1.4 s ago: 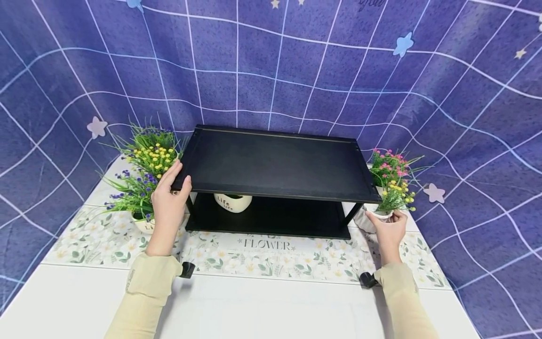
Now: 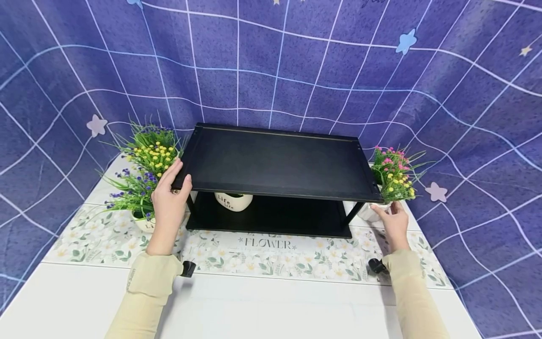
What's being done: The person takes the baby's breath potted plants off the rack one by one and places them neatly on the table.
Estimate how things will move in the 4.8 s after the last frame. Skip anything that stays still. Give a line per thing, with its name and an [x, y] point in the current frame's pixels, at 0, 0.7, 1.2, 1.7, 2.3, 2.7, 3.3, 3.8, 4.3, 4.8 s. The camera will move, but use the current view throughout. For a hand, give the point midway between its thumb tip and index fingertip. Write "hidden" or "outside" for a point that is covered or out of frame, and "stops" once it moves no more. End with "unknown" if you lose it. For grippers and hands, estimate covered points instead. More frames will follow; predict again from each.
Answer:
right hand: [378, 199] [386, 205] [384, 217] [350, 218] [318, 210] [281, 201] [244, 196] [234, 196] [237, 198] [244, 205]

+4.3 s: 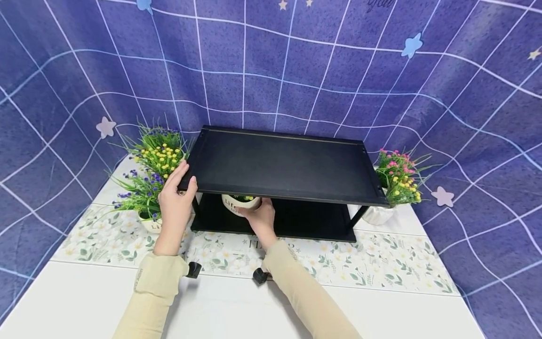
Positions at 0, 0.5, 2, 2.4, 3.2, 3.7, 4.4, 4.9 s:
yellow flowers in round cream "Life" pot: [241, 202] [248, 206] [262, 220] [271, 226] [311, 240] [339, 245] [373, 246] [389, 243]
right hand: [242, 200] [249, 207] [263, 224] [271, 231] [308, 252] [335, 258] [368, 262] [383, 259]

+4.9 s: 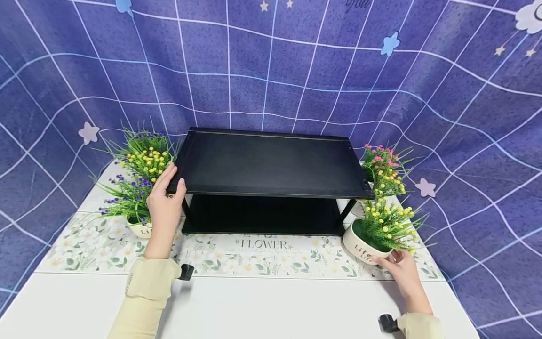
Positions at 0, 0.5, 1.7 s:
yellow flowers in round cream "Life" pot: [376, 234] hidden [380, 220]

